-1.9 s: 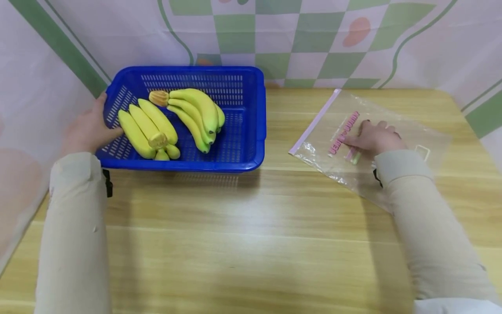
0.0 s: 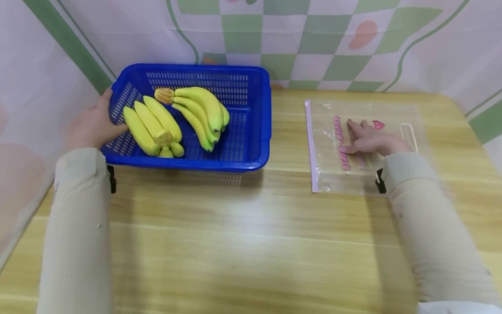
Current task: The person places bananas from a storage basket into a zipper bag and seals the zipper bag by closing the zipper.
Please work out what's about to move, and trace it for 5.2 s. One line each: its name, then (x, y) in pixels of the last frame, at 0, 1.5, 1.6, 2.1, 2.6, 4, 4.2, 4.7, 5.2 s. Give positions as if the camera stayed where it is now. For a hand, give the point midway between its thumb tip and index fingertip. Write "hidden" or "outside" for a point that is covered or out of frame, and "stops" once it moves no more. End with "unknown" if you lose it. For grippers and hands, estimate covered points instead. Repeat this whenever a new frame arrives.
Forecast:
clear zipper bag with pink zip: (370, 147) (370, 147) (370, 147) (369, 144) (368, 141) (369, 131) (370, 126) stops
right hand: (355, 134) (313, 152) (314, 152) (319, 153) (326, 149) (358, 126) (365, 117) (368, 114) (363, 115)

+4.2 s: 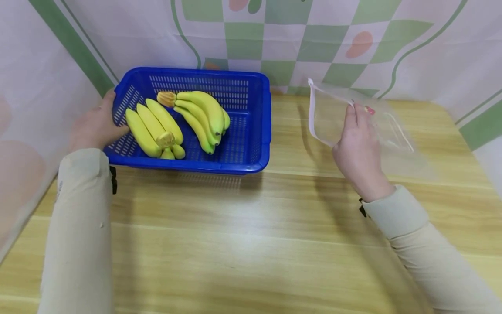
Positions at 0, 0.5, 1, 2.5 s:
left hand: (132, 106) (132, 105) (130, 101) (220, 113)

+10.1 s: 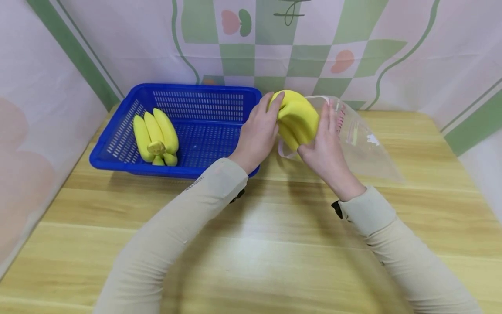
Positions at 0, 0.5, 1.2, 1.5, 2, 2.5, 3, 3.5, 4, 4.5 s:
clear zipper bag with pink zip: (341, 138) (341, 140) (335, 142) (333, 143) (328, 145) stops
green-tipped banana bunch: (296, 120) (294, 125) (301, 123) (308, 123) (309, 130) (307, 134) (307, 140) (309, 137) stops
left hand: (290, 108) (290, 109) (287, 106) (299, 109) (304, 120) (302, 124) (297, 124) (293, 124) (289, 126) (280, 119)
right hand: (326, 124) (322, 127) (318, 138) (324, 124) (325, 125) (325, 126) (324, 124) (320, 124) (314, 126) (312, 125)

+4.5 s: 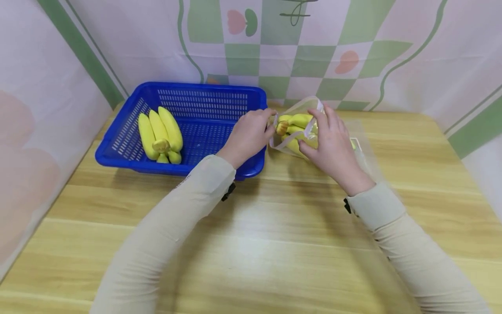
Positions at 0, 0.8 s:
left hand: (285, 119) (221, 102)
right hand: (316, 125) (322, 116)

